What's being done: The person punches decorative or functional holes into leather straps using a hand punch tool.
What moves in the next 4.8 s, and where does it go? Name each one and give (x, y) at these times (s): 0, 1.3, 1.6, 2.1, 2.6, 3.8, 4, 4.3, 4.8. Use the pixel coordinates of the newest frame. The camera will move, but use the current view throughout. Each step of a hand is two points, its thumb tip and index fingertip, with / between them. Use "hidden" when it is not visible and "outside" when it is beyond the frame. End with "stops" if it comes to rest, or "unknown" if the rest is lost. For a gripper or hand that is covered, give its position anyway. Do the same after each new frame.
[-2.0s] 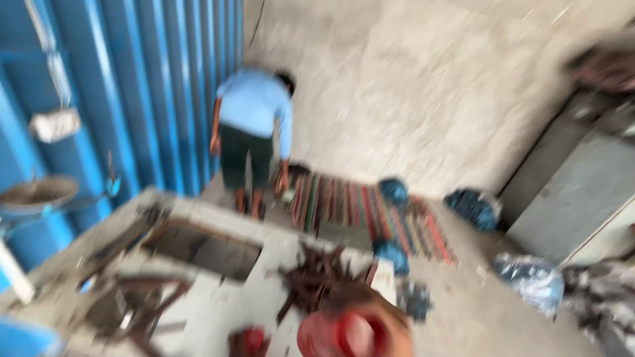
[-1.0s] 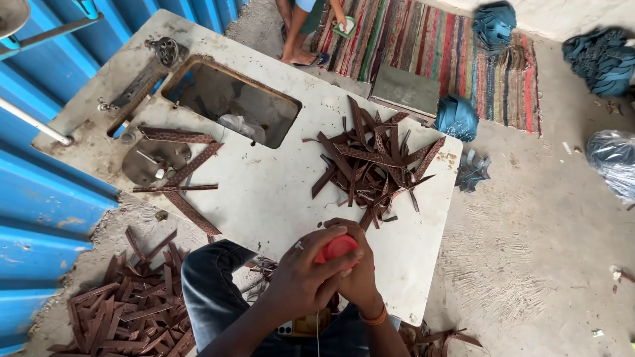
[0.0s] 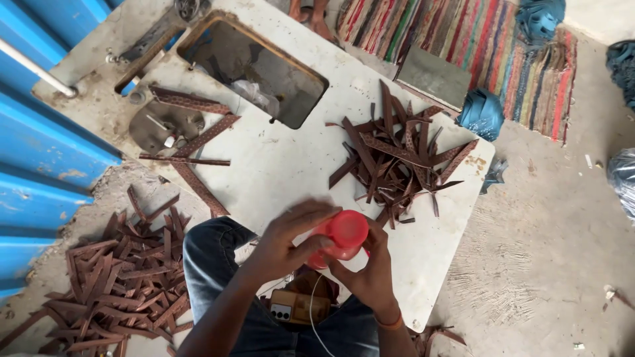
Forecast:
red plastic bottle: (329, 246) (345, 59) (339, 77) (339, 77) (339, 77) hidden hidden hidden hidden
red thread snips: hidden (366, 231) (366, 231) (370, 228) (374, 232) (387, 260) (406, 270) (357, 258) (363, 245)
brown V-shaped leather strap: hidden hidden hidden hidden (379, 161) (308, 231) (313, 227) stops
left hand: (335, 247)/(333, 201) (303, 199)/(299, 196) (303, 200)/(301, 199) (316, 189)/(313, 190) (376, 163)/(358, 174) (304, 231)/(307, 215) (312, 226)/(315, 213) (315, 225)/(312, 210) (311, 229)/(313, 223)
right hand: (326, 261)/(358, 219) (351, 36)/(371, 22) (393, 110)/(398, 102) (367, 231)/(375, 221) (369, 232)/(382, 221) (376, 252)/(380, 244) (396, 256)/(401, 250) (343, 256)/(353, 247) (351, 243)/(361, 238)

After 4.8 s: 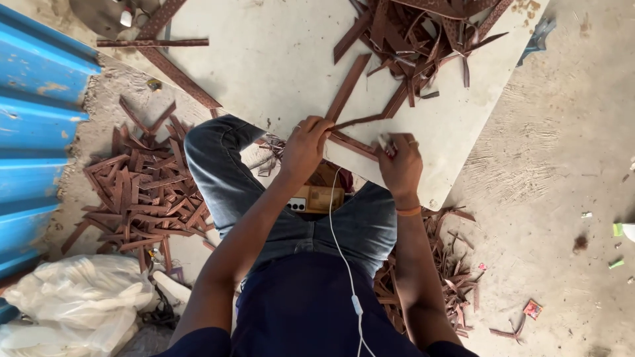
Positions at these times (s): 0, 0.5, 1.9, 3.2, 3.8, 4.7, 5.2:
red thread snips: (388, 148) (385, 124) (364, 136) (353, 137) (358, 139) (351, 135) (346, 132)
right hand: (373, 146)/(385, 140) (372, 126)/(380, 120) (353, 134)/(362, 123) (349, 137)/(351, 131) (351, 137)/(354, 132) (348, 135)/(353, 132) (346, 131)/(351, 130)

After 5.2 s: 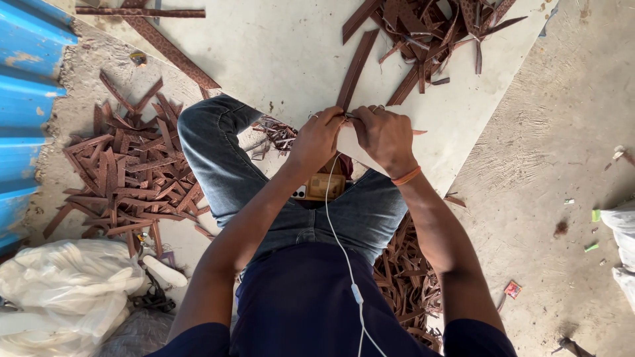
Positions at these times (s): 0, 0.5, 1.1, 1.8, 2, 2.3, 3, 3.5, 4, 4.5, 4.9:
left hand: (341, 126)/(340, 120) (335, 121)/(335, 119) (332, 118)/(334, 116) (329, 115)/(333, 114) (329, 115)/(332, 114) (331, 116)/(332, 115) (332, 121)/(332, 116) (327, 118)/(329, 115) (329, 119)/(331, 121) (341, 125)/(339, 114) (334, 120)/(331, 117)

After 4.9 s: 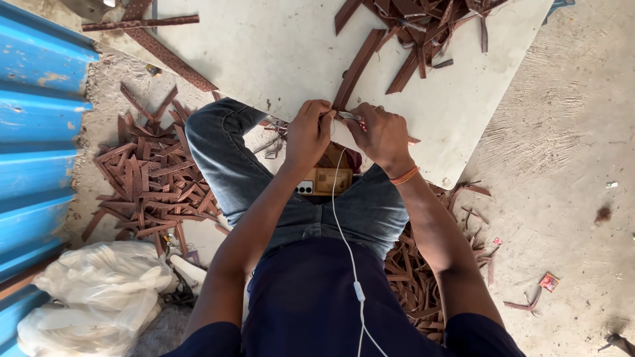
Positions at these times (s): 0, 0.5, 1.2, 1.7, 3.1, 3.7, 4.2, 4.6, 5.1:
red thread snips: (353, 119) (350, 117) (349, 116) (351, 121) (428, 124) (432, 115) (421, 137) (376, 111) (370, 101)
brown V-shaped leather strap: hidden hidden hidden hidden hidden outside (334, 97) (338, 88) (343, 87)
left hand: (331, 113)/(327, 111) (330, 115)/(328, 113) (334, 118)/(331, 116) (308, 118)/(309, 114) outside outside (317, 98)/(319, 101) (336, 97)/(334, 87) (342, 104)/(342, 89)
right hand: (346, 120)/(356, 114) (345, 117)/(357, 116) (344, 119)/(360, 118) (340, 126)/(354, 119) (414, 112)/(413, 108) (421, 105)/(422, 104) (406, 123)/(404, 121) (372, 103)/(371, 90) (355, 101)/(368, 101)

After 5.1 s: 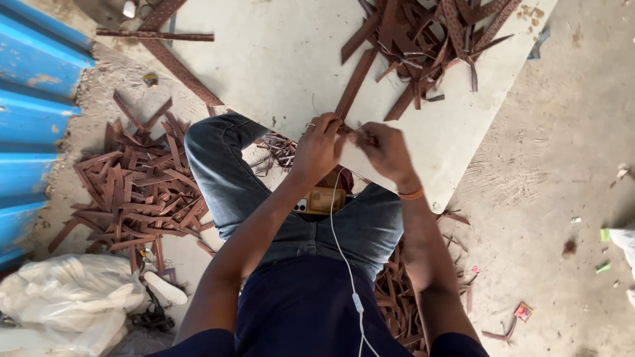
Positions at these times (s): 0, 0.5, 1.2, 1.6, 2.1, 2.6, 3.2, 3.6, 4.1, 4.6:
red thread snips: (365, 137) (374, 153) (363, 147) (361, 146) (361, 147) (361, 145) stops
brown V-shaped leather strap: (340, 121) (346, 128) stops
left hand: (338, 136)/(339, 123) (345, 127)/(343, 129) (347, 129)/(341, 130) (348, 130)/(343, 130) (348, 128)/(341, 129) (344, 128)/(337, 130) (347, 132)/(341, 134) (344, 137)/(340, 137) (340, 131)/(336, 132) (334, 129)/(335, 127)
right hand: (352, 136)/(363, 137) (360, 149)/(370, 133) (359, 148)/(362, 138) (359, 146)/(361, 139) (359, 146)/(362, 139) (359, 145)/(361, 139) (358, 144)/(362, 138) (359, 144)/(360, 142) (357, 145)/(359, 138) (355, 141)/(359, 134)

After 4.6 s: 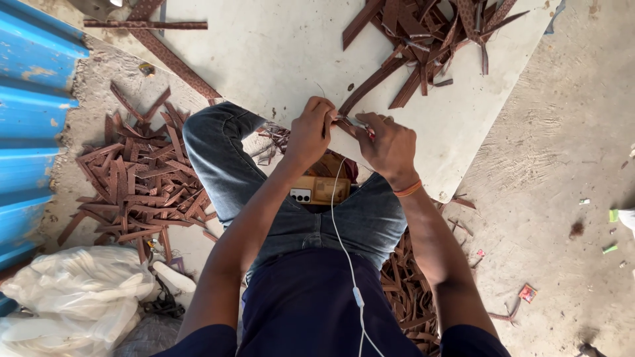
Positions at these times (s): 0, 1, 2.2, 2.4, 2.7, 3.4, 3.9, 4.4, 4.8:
left hand: (332, 114)/(333, 111) (349, 122)/(343, 121) (339, 116)/(340, 114) (336, 115)/(336, 113) (339, 117)/(335, 116) (336, 119)/(334, 118) (336, 124)/(336, 119) (333, 117)/(332, 117) (338, 120)/(333, 119)

